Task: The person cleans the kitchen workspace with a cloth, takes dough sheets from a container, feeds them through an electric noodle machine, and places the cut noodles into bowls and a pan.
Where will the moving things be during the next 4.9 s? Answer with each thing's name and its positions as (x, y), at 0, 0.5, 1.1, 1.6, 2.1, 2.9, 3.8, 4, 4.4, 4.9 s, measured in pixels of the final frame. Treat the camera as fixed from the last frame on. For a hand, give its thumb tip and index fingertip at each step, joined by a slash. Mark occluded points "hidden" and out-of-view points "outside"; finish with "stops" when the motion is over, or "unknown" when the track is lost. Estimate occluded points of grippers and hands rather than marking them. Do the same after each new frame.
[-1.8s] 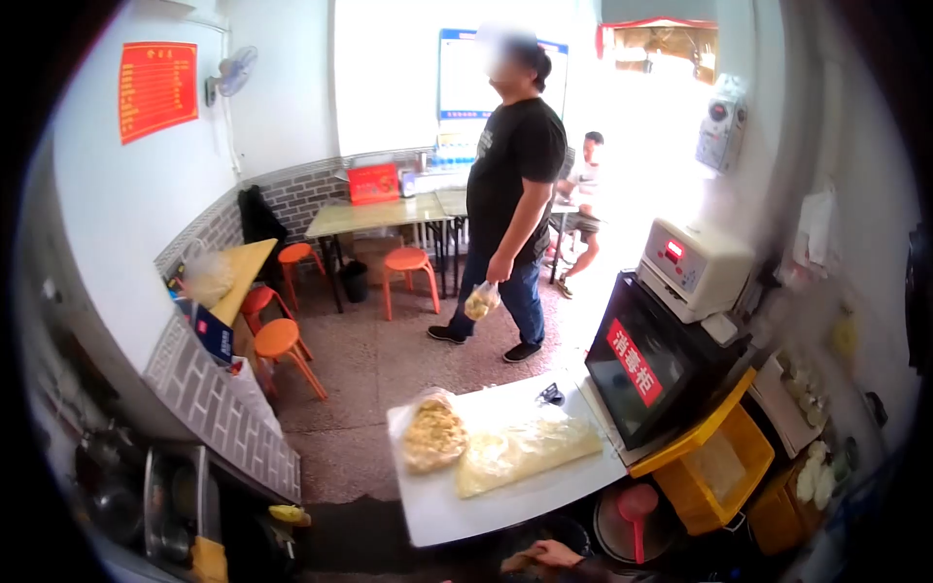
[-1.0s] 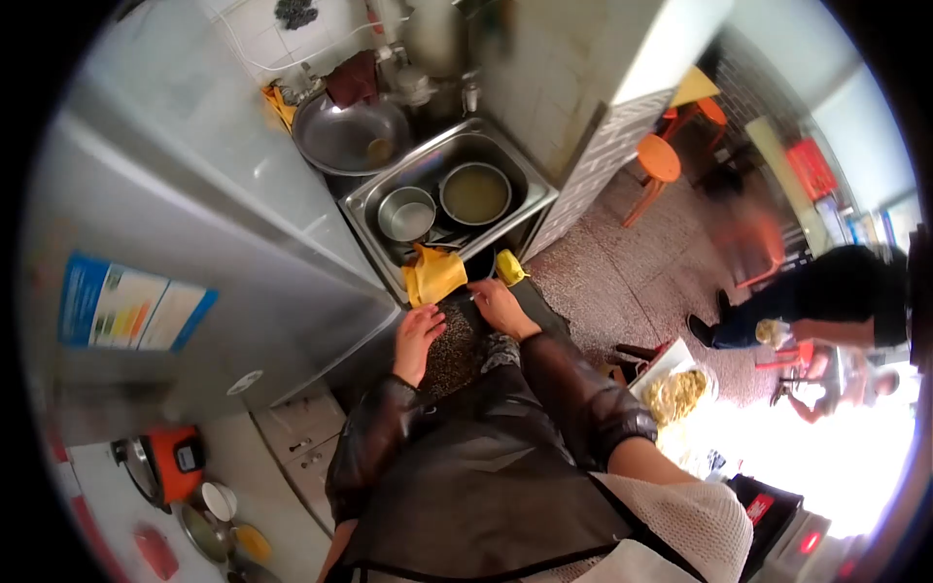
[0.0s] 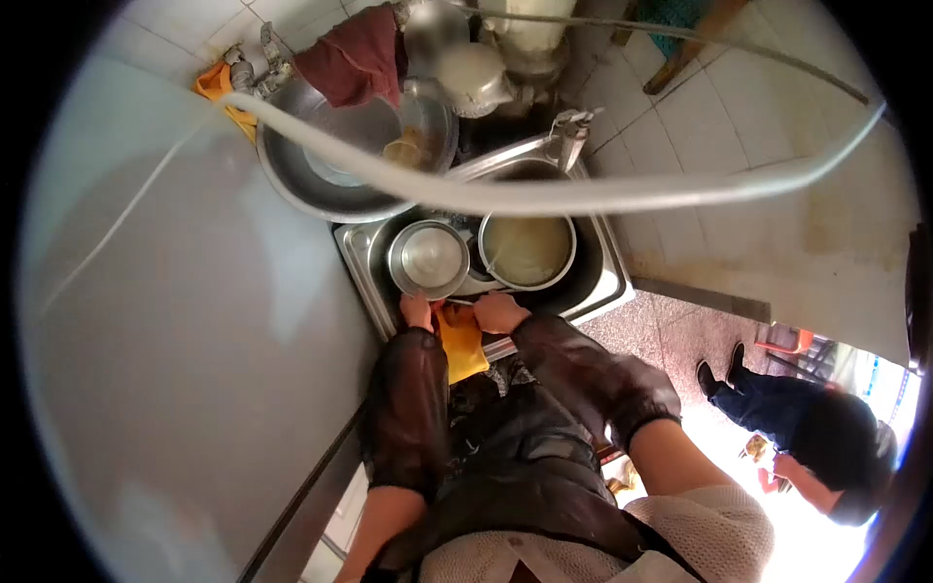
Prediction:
maroon cloth: (354, 58) (354, 58) (354, 58) (354, 58) (343, 36) (623, 543) outside outside outside outside
left hand: (422, 287)/(415, 282) (429, 250)/(440, 243) (425, 242)/(445, 244) (457, 299)/(434, 261) (400, 336)/(380, 306) outside outside outside outside (564, 575)/(576, 551)
right hand: (466, 315)/(468, 309) (428, 246)/(424, 254) (444, 289)/(436, 264) (508, 271)/(502, 249) (332, 16)/(344, 12) (597, 556)/(604, 550) outside outside outside outside

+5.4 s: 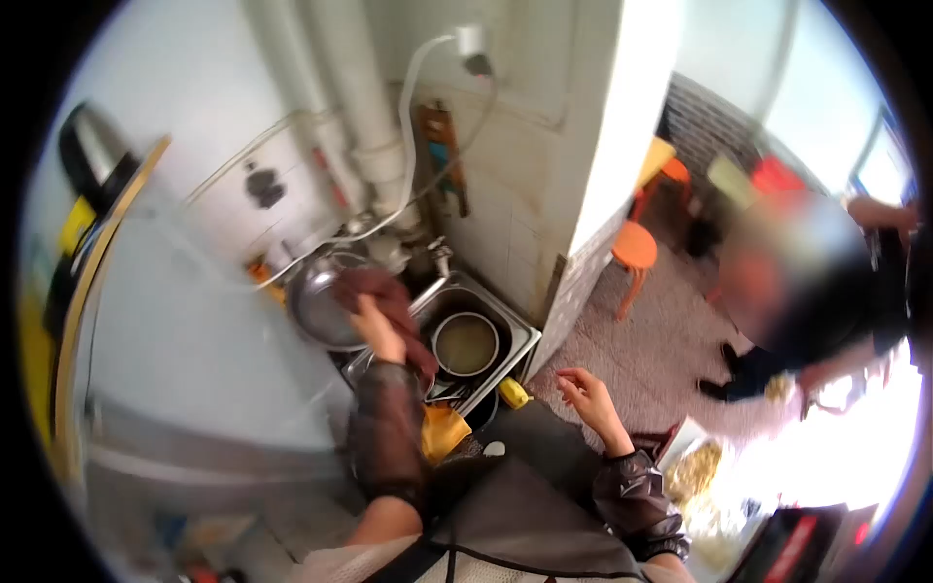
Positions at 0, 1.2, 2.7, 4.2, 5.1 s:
left hand: (364, 294)/(356, 291) (592, 312)/(585, 311) (584, 123)/(582, 121) outside unknown
right hand: (560, 382)/(558, 373) (831, 218)/(834, 191) (771, 247)/(770, 240) unknown

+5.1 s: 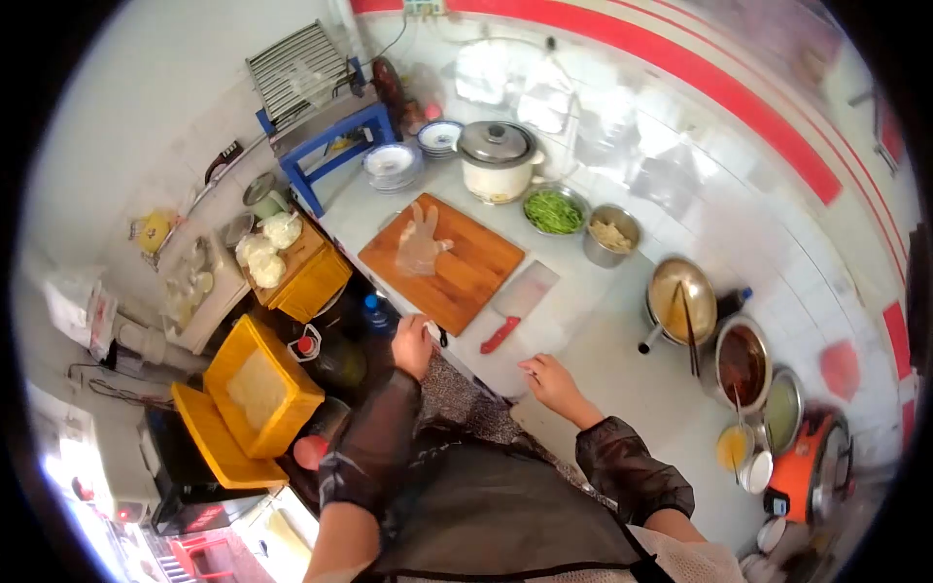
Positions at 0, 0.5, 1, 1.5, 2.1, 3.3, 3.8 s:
left hand: (426, 329)/(430, 320) (413, 231)/(415, 231) (403, 205)/(402, 204) (388, 181)/(387, 177) (318, 94)/(315, 92) (269, 247)/(310, 240) (222, 330)/(258, 305)
right hand: (529, 379)/(523, 369) (424, 239)/(416, 238) (413, 167)/(399, 179) (392, 143)/(391, 156) (367, 127)/(378, 109) (291, 277)/(292, 274) (228, 351)/(231, 346)

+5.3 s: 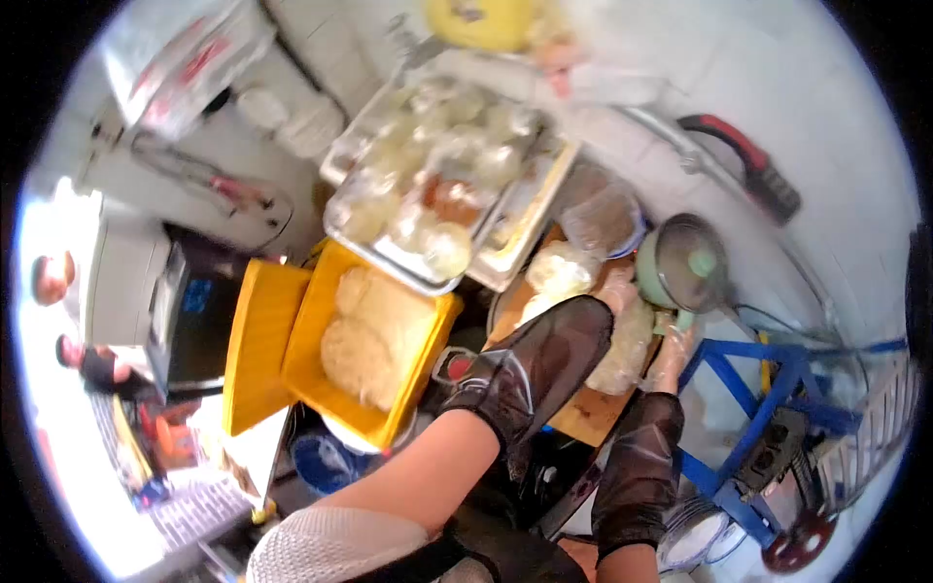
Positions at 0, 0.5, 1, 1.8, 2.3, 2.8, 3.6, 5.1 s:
small pale dough piece: hidden hidden hidden hidden hidden (503, 426) outside hidden
clear bag of round dough pieces: (359, 360) (359, 360) (359, 360) (342, 357) (358, 357) (347, 369) (323, 396) (314, 400)
left hand: (638, 279)/(637, 266) (393, 393)/(405, 357) (309, 453)/(319, 451) (349, 390)/(349, 389) (365, 396)/(364, 380) (356, 407)/(351, 403) (327, 428)/(327, 421) (318, 420)/(325, 416)
right hand: (664, 320)/(677, 307) (379, 433)/(391, 434) (318, 457)/(324, 446) (364, 357)/(362, 354) (363, 307)/(363, 301) (447, 461)/(456, 451) outside (324, 368)/(325, 368)

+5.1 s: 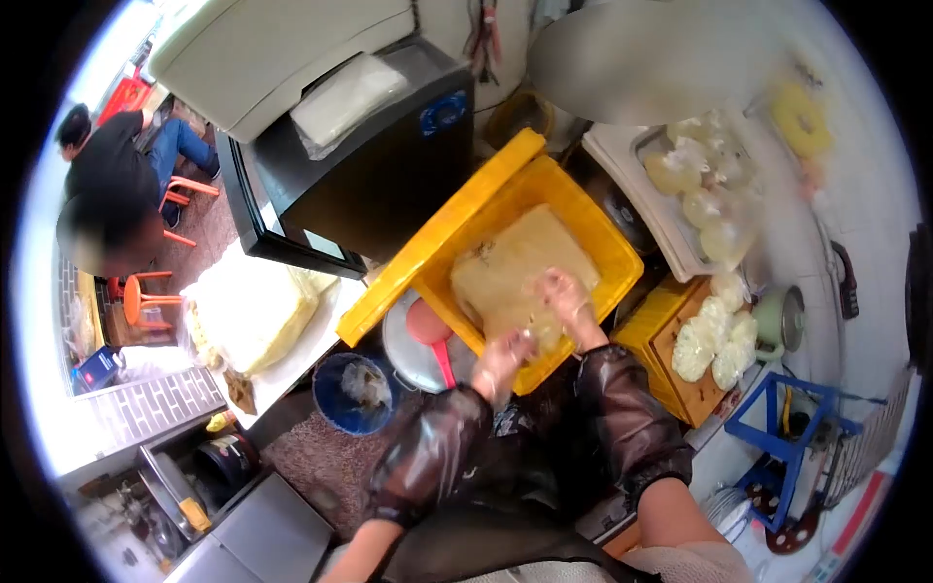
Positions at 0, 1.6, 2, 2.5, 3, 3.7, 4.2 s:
small pale dough piece: hidden hidden (631, 564) (631, 564) (630, 566) outside hidden

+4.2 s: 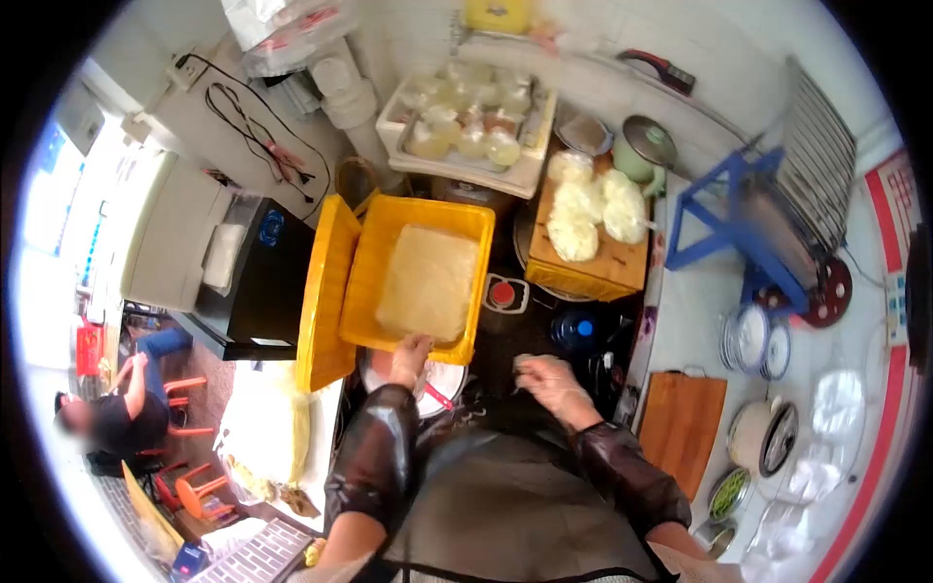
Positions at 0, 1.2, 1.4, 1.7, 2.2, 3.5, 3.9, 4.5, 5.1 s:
thin dough sheet: hidden hidden hidden hidden hidden (732, 361) (755, 349) (753, 314) (826, 315)
left hand: (429, 340)/(427, 338) (386, 288)/(364, 281) (415, 301)/(395, 292) (440, 311)/(433, 303) (424, 298)/(424, 282) (734, 354)/(723, 340) (748, 352)/(751, 333) (757, 296)/(750, 281) (832, 288)/(842, 281)
right hand: (526, 379)/(526, 363) (434, 299)/(432, 297) (452, 283)/(452, 283) (459, 281)/(459, 282) (430, 301)/(431, 304) (890, 262)/(886, 260) (902, 275)/(889, 260) (896, 258)/(892, 270) (834, 319)/(831, 306)

